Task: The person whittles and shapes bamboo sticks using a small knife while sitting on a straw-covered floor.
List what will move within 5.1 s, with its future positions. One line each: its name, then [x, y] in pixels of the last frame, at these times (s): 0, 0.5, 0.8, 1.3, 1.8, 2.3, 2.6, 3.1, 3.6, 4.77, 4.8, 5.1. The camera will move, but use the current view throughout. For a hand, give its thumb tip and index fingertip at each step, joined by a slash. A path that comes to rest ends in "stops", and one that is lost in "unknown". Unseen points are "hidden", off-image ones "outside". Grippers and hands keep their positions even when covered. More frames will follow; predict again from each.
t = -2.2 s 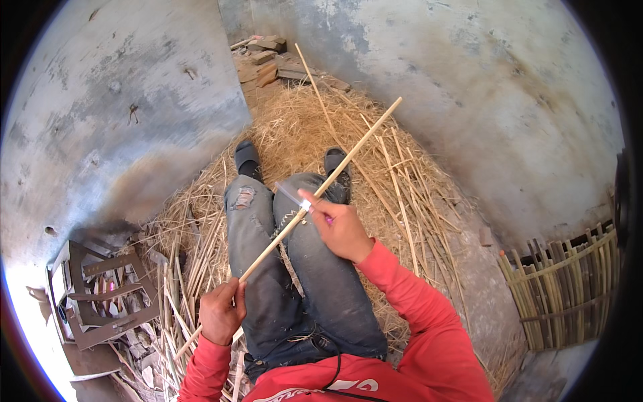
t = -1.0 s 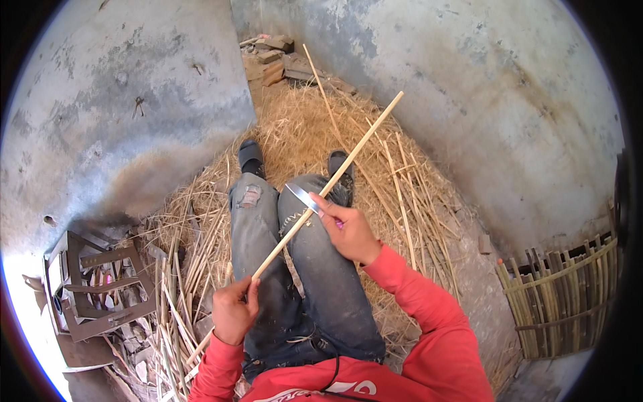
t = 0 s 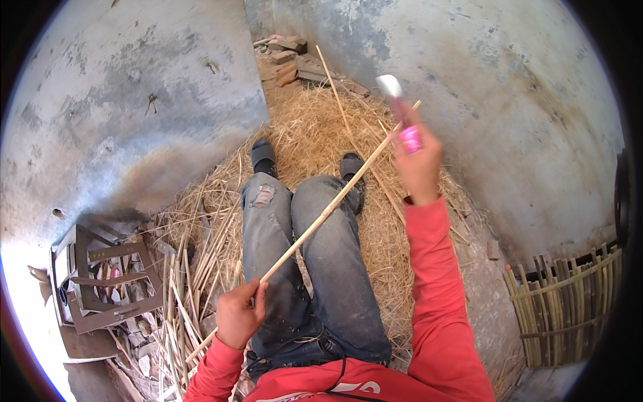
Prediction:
long bamboo strip: [304, 236] [304, 239] [288, 255] [305, 240] [298, 247] [289, 254] [296, 250] [309, 237] [288, 260] [300, 251] [300, 250] [309, 248]
small pink-handled knife: [405, 121] [380, 164] [389, 148] [323, 213] [351, 171] [342, 176] [339, 188] [320, 218] [382, 129] [329, 212] [325, 219] [324, 223]
left hand: [264, 288]/[260, 288] [259, 291]/[258, 294] [238, 306]/[242, 312] [258, 299]/[264, 309] [241, 311]/[250, 320] [230, 320]/[240, 330] [245, 311]/[254, 323] [265, 294]/[276, 309] [230, 325]/[244, 338] [251, 308]/[264, 323] [253, 308]/[265, 322] [267, 299]/[280, 314]
right hand: [397, 139]/[406, 110] [385, 164]/[385, 182] [391, 149]/[394, 169] [334, 211]/[341, 225] [356, 174]/[362, 194] [351, 175]/[356, 194] [346, 189]/[354, 208] [327, 217]/[335, 229] [383, 132]/[386, 149] [335, 214]/[349, 230] [333, 218]/[348, 233] [333, 225]/[345, 240]

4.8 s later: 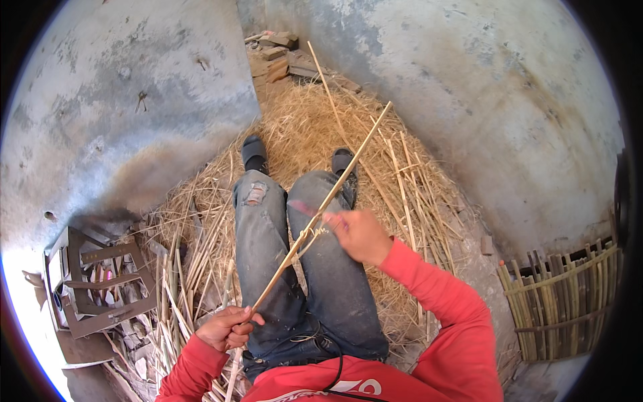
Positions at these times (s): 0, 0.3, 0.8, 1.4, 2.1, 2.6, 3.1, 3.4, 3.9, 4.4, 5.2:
long bamboo strip: [294, 248] [303, 245] [305, 243] [307, 240] [296, 251] [308, 238] [297, 251] [283, 264] [307, 238] [310, 227] [291, 87]
small pink-handled knife: [320, 216] [318, 220] [337, 202] [330, 228] [395, 144] [322, 216] [350, 175] [387, 135] [321, 212] [346, 199] [353, 49]
left hand: [248, 307]/[261, 322] [262, 298]/[275, 313] [267, 297]/[278, 309] [276, 290]/[287, 301] [237, 311]/[249, 324] [264, 294]/[274, 309] [248, 308]/[259, 323] [226, 322]/[239, 333] [263, 290]/[275, 302] [267, 287]/[273, 290] [262, 169]/[277, 173]
right hand: [327, 216]/[343, 230] [327, 222]/[339, 237] [327, 212]/[336, 219] [329, 241]/[339, 245] [397, 147]/[397, 164] [335, 211]/[341, 227] [358, 177]/[358, 195] [385, 137]/[384, 156] [332, 212]/[337, 228] [334, 208]/[334, 213] [328, 72]/[328, 67]

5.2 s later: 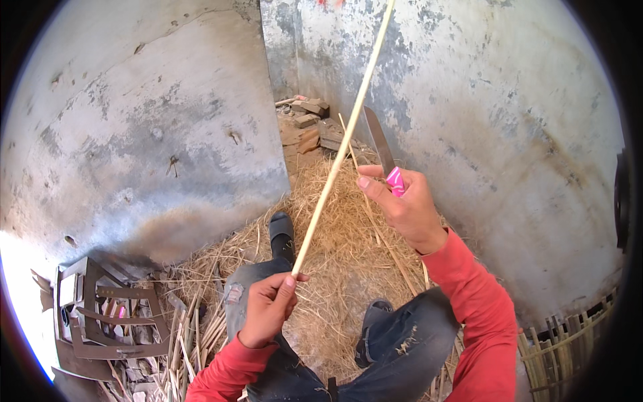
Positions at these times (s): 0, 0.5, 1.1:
long bamboo strip: [325, 196] [358, 202] [355, 195]
small pink-handled knife: [388, 164] [389, 177] [400, 175]
left hand: [292, 279]/[306, 281] [324, 270]/[328, 280] [317, 271]/[322, 283]
right hand: [362, 191]/[362, 181] [372, 186]/[374, 188] [378, 191]/[379, 189]

